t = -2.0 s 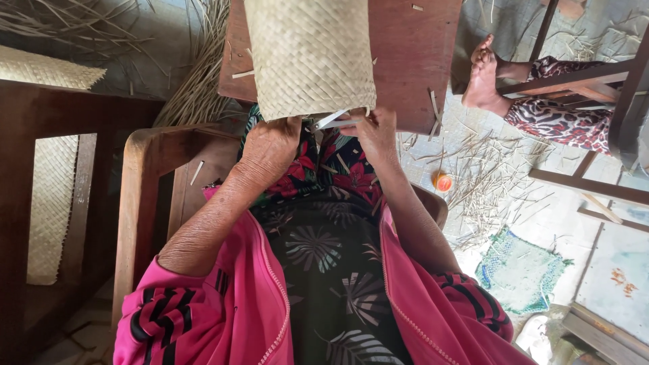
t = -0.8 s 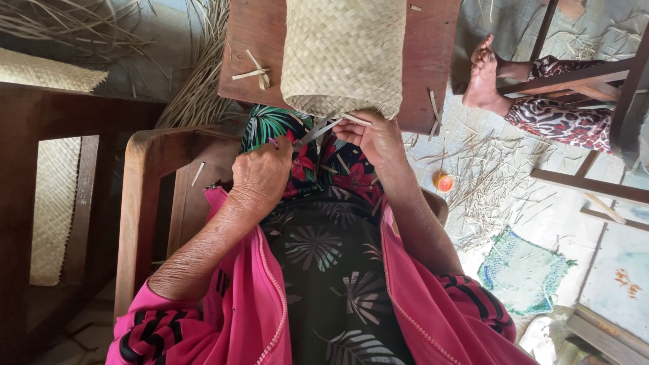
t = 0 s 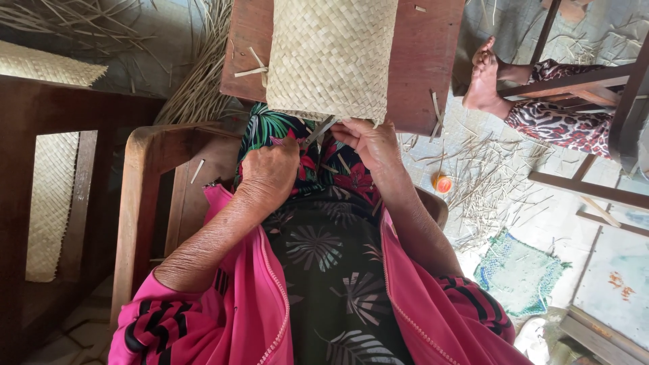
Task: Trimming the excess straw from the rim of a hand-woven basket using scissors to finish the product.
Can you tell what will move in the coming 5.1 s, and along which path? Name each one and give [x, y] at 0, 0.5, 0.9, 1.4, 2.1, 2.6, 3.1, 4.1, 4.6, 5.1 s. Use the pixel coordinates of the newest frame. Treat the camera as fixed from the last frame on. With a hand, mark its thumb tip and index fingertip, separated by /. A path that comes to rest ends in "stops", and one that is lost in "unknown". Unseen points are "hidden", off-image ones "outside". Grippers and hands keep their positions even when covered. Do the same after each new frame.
woven straw basket: [331, 61] [333, 62] [340, 60] [332, 62] [331, 57] [335, 53] [360, 45] [432, 90] [361, 72] [359, 73]
black-handled scissors: [309, 140] [310, 139] [312, 138] [311, 140] [303, 134] [273, 119] [275, 82] [225, 83] [227, 77] [281, 101]
left hand: [281, 156]/[285, 151] [284, 154]/[286, 157] [285, 155]/[287, 159] [291, 156]/[289, 158] [280, 149]/[278, 147] [303, 126]/[264, 98] [315, 105]/[300, 87] [270, 94]/[259, 83] [281, 91]/[251, 60] [321, 129]/[289, 79]
right hand: [344, 120]/[348, 114] [343, 118]/[345, 119] [344, 116]/[347, 116] [342, 121]/[347, 117] [357, 111]/[360, 113] [380, 106]/[381, 122] [360, 110]/[374, 94] [419, 113]/[410, 111] [416, 117]/[425, 94] [418, 112]/[419, 90]

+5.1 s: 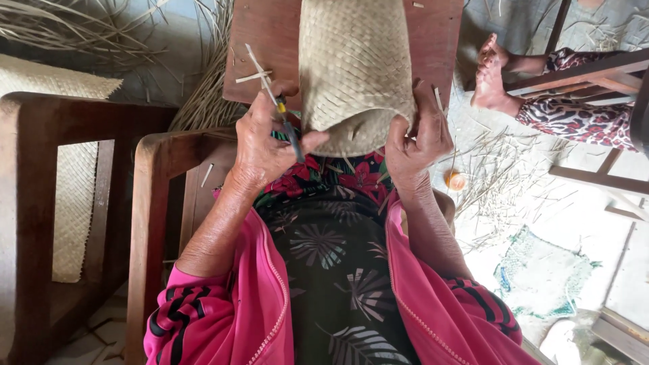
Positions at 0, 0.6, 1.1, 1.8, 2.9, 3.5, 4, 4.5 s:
woven straw basket: [356, 76] [354, 56] [356, 52] [348, 59] [368, 61] [370, 60] [372, 62] [365, 65]
black-handled scissors: [281, 107] [278, 77] [274, 140] [256, 82] [278, 76] [329, 151] [309, 137] [307, 157]
left hand: [322, 133]/[287, 86] [307, 97]/[291, 72] [287, 171]/[268, 154] [292, 92]/[272, 76] [316, 99]/[297, 75] [341, 148]/[339, 124] [315, 160]/[305, 136] [306, 186]/[289, 175]
right hand: [417, 112]/[416, 90] [351, 122]/[347, 127] [356, 123]/[356, 114] [356, 127]/[360, 115] [341, 122]/[340, 124] [348, 117]/[348, 118] [347, 120]/[346, 118] [350, 122]/[339, 128]

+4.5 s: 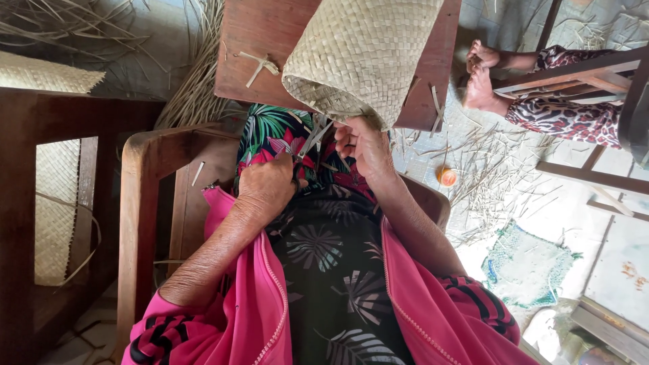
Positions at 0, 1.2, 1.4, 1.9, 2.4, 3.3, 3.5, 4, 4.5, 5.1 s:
woven straw basket: [363, 59] [361, 68] [358, 68] [360, 68] [359, 69] [362, 68] [361, 67] [357, 67] [346, 66] [339, 69]
black-handled scissors: [302, 153] [303, 144] [307, 142] [306, 142] [301, 139] [302, 140] [303, 141] [293, 141] stops
left hand: [301, 183]/[284, 171] [291, 166]/[281, 163] [297, 167]/[284, 161] [288, 161]/[283, 161] [285, 156]/[280, 159] [283, 159]/[282, 157] [284, 160]/[285, 161] [269, 156]/[268, 154] [263, 155]/[265, 153] [266, 154]/[269, 158]
right hand: [346, 117]/[335, 123] [331, 126]/[325, 129] [331, 123]/[323, 130] [330, 124]/[322, 133] [328, 124]/[320, 132] [328, 124]/[323, 126] [328, 125]/[326, 129] [328, 125]/[329, 127] [325, 125]/[328, 124] [325, 126]/[323, 126]

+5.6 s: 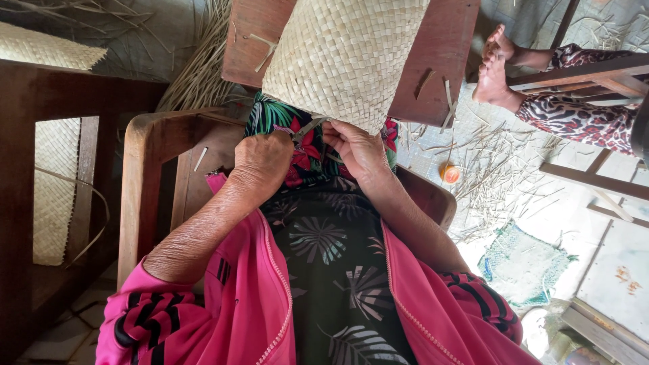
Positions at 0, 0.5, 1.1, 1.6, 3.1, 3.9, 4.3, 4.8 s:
woven straw basket: [346, 59] [362, 52] [372, 42] [360, 39] [388, 43] [405, 43] stops
black-handled scissors: [298, 135] [283, 128] [245, 91] [262, 56] [261, 82] [303, 112] [317, 124] [324, 122]
left hand: [275, 145]/[277, 151] [257, 149]/[258, 153] [279, 117]/[260, 102] [296, 75]/[282, 58] [305, 90]/[274, 81] [320, 138]/[291, 121] [316, 154]/[296, 147] [313, 150]/[295, 135]
right hand: [334, 119]/[330, 120] [340, 113]/[340, 115] [345, 113]/[345, 117] [339, 106]/[340, 113] [354, 104]/[344, 112] [356, 103]/[347, 105] stops

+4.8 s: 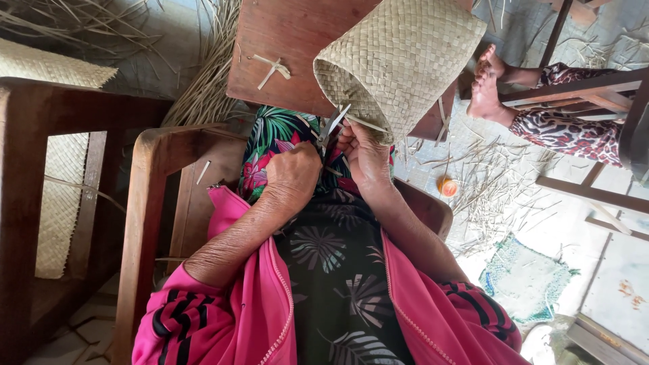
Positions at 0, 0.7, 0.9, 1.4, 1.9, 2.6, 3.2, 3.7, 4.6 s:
woven straw basket: [398, 63] [391, 69] [392, 69] [392, 69] [392, 68] [391, 65] [391, 55] [378, 59] [366, 55]
black-handled scissors: [324, 138] [318, 135] [319, 133] [321, 133] [307, 137] [308, 134] [284, 113] [276, 82] [272, 77]
left hand: [314, 165]/[296, 150] [296, 153]/[295, 152] [296, 152]/[294, 151] [297, 153]/[296, 155] [285, 153]/[283, 149] [282, 154]/[283, 147] [313, 137]/[298, 119] [319, 109]/[298, 89] [310, 102]/[294, 82]
right hand: [350, 119]/[344, 122] [348, 122]/[339, 122] [348, 121]/[339, 121] [348, 121]/[339, 121] [349, 122]/[340, 122] [350, 122]/[341, 125] [380, 122]/[365, 141] [372, 125]/[353, 149] [342, 124]/[339, 124]

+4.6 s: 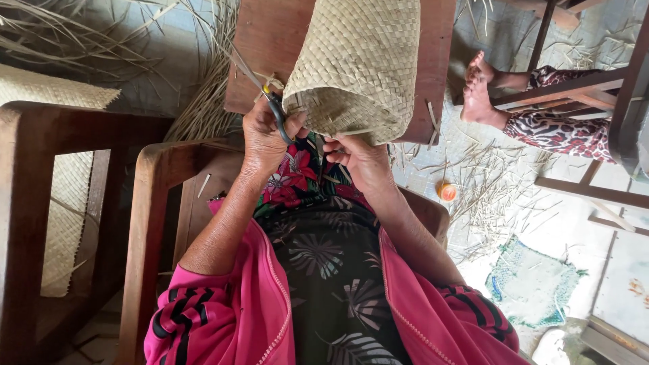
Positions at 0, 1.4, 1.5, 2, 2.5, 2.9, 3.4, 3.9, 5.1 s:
woven straw basket: [355, 69] [345, 72] [346, 72] [372, 76] [379, 81] [360, 74] [369, 74] [347, 73] [350, 74]
black-handled scissors: [268, 93] [254, 103] [255, 101] [284, 106] [295, 111] [284, 106] [290, 164] [305, 168] [281, 177]
left hand: [305, 116]/[288, 97] [292, 122]/[276, 103] [296, 123]/[281, 107] [320, 130]/[305, 123] [327, 133]/[314, 123] [315, 130]/[302, 118] [303, 196]/[291, 168] [309, 199]/[297, 163] [262, 185]/[266, 168]
right hand: [336, 135]/[333, 135] [352, 140]/[345, 141] [354, 136]/[350, 133] [338, 140]/[336, 140] [351, 135]/[349, 129] [349, 134]/[351, 136] [354, 131]/[358, 129] [356, 127]/[361, 118] [371, 121]/[372, 118]

